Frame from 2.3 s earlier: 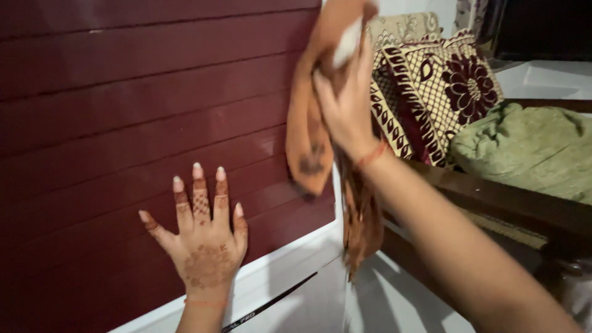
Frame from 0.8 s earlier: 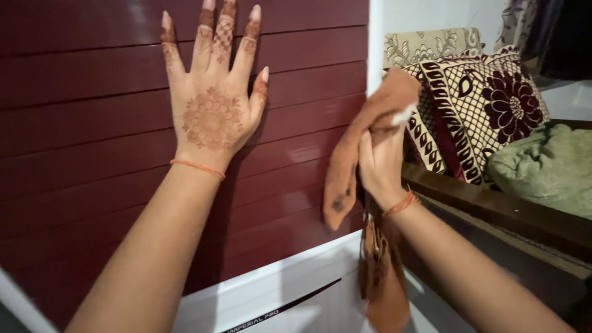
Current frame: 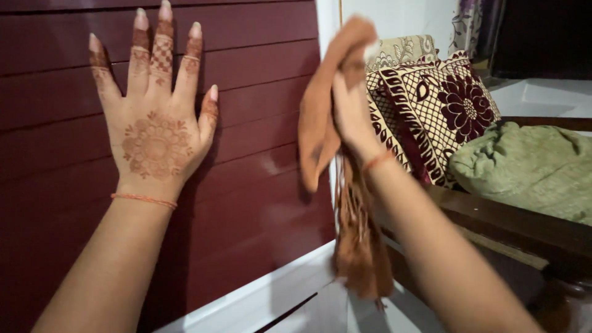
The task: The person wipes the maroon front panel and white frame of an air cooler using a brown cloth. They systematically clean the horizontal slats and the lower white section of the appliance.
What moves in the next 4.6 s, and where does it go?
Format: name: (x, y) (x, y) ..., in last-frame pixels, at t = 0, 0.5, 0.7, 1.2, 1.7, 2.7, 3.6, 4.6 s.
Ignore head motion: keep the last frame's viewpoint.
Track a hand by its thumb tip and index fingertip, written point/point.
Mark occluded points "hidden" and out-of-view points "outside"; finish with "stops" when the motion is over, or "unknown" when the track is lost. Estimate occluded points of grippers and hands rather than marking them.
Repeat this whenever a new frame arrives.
brown cloth: (324, 116) (262, 223) (248, 225) (309, 155) (333, 254) (339, 250) (286, 265) (278, 288)
left hand: (217, 86)/(197, 24) (215, 64)/(200, 23) (205, 62)/(198, 29) (214, 135)/(202, 90) (216, 223)/(201, 186) (218, 240)/(203, 205) (219, 238)/(201, 203) (233, 251)/(216, 209)
right hand: (337, 71)/(340, 50) (299, 216)/(324, 177) (250, 228)/(283, 179) (314, 142)/(339, 120) (359, 231)/(346, 222) (349, 238)/(352, 226) (259, 300)/(273, 268) (266, 310)/(286, 266)

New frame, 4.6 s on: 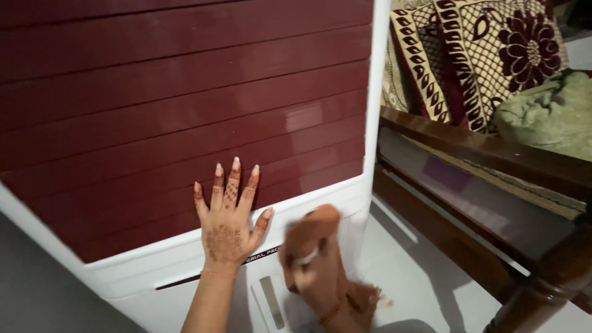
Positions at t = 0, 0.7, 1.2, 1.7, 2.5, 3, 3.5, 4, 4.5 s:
brown cloth: (310, 239) (365, 219) (366, 218) (276, 231) (254, 215) (265, 203) (252, 214) (220, 242) (206, 244)
left hand: (272, 206)/(256, 169) (274, 204)/(254, 170) (276, 207)/(257, 172) (263, 202)/(251, 171) (258, 243)/(219, 218) (280, 208)/(251, 182) (271, 212)/(249, 186) (242, 240)/(211, 225) (225, 246)/(190, 233)
right hand: (299, 256)/(317, 221) (382, 207)/(382, 201) (381, 204)/(376, 198) (275, 252)/(291, 229) (263, 230)/(265, 200) (305, 191)/(289, 171) (299, 174)/(300, 139) (271, 188)/(275, 152) (255, 232)/(248, 218)

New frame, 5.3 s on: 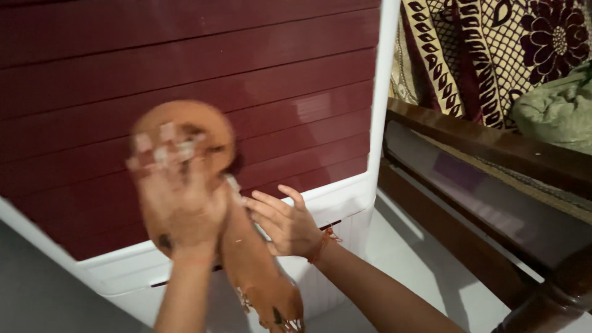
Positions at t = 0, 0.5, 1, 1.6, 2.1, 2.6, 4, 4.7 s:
brown cloth: (204, 171) (145, 184) (163, 207) (181, 204) (129, 210) (154, 217) (153, 286) (115, 303)
left hand: (218, 178)/(200, 141) (199, 191)/(182, 165) (171, 206)/(159, 198) (233, 198)/(235, 172) (138, 207)/(123, 201) (198, 217)/(201, 211) (176, 301)/(170, 285) (123, 298)/(93, 296)
right hand: (261, 232)/(252, 217) (257, 232)/(250, 218) (260, 234)/(250, 218) (258, 232)/(254, 215) (256, 228)/(246, 211) (257, 226)/(248, 211) (250, 237)/(241, 214) (250, 238)/(242, 215)

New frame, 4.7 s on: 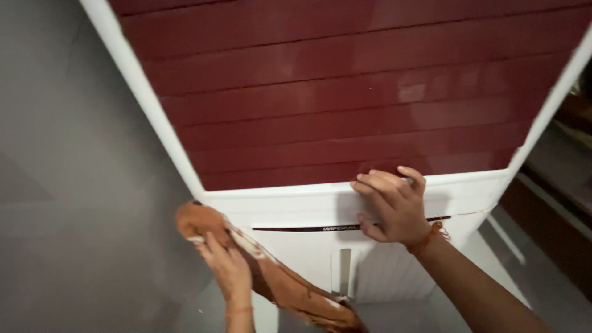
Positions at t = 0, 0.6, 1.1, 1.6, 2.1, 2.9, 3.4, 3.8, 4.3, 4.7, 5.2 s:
brown cloth: (222, 239) (225, 229) (326, 214) (327, 207) (462, 200) (430, 187) (383, 185) (417, 183) (382, 178) (402, 191) (449, 147)
left hand: (228, 236)/(206, 228) (237, 241)/(221, 223) (360, 251)/(347, 215) (275, 215)/(256, 192) (291, 181)/(263, 154) (289, 183)/(257, 159) (293, 184)/(260, 160) (290, 183)/(272, 163) (292, 184)/(261, 160) stops
right hand: (358, 210)/(353, 185) (352, 210)/(349, 186) (349, 248)/(355, 216) (315, 227)/(314, 210) (444, 199)/(466, 176) (412, 204)/(435, 172) (354, 221)/(366, 184) (407, 208)/(423, 170) (353, 209)/(361, 168) (383, 210)/(404, 177) (406, 167)/(436, 129)

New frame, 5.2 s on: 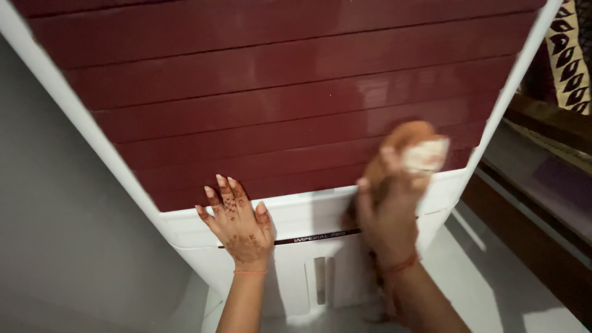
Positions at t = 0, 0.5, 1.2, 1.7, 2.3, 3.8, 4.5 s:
brown cloth: (400, 166) (369, 190) (293, 188) (440, 167) (455, 161) (252, 177) (139, 198)
left hand: (258, 201)/(231, 179) (257, 202)/(230, 179) (256, 220)/(224, 194) (248, 206)/(217, 182) (254, 207)/(222, 185) (239, 227)/(200, 219) (259, 241)/(222, 228)
right hand: (364, 183)/(389, 150) (361, 212)/(365, 184) (276, 224)/(263, 199) (422, 181)/(452, 153) (448, 171)/(465, 132) (233, 188)/(234, 175) (153, 223)/(143, 211)

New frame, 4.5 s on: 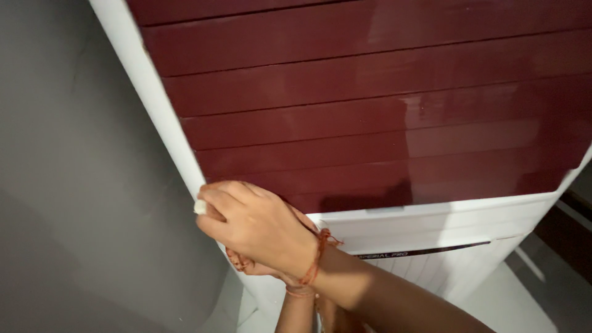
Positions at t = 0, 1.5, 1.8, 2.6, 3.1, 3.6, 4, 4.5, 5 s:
brown cloth: (211, 208) (507, 258) (427, 267) (506, 272) (538, 265) (526, 272) (407, 272) (386, 240) (376, 241)
left hand: (322, 257)/(284, 241) (310, 219)/(267, 200) (311, 221)/(269, 199) (309, 220)/(264, 201) (310, 221)/(265, 202) (308, 224)/(265, 204) (345, 277)/(302, 254) (404, 265)/(378, 227) (366, 249)/(357, 218)
right hand: (224, 236)/(215, 223) (484, 251)/(504, 237) (379, 280)/(388, 259) (503, 259)/(512, 251) (551, 244)/(558, 236) (543, 253)/(555, 246) (428, 284)/(427, 226) (400, 227)/(400, 220) (442, 220)/(439, 206)

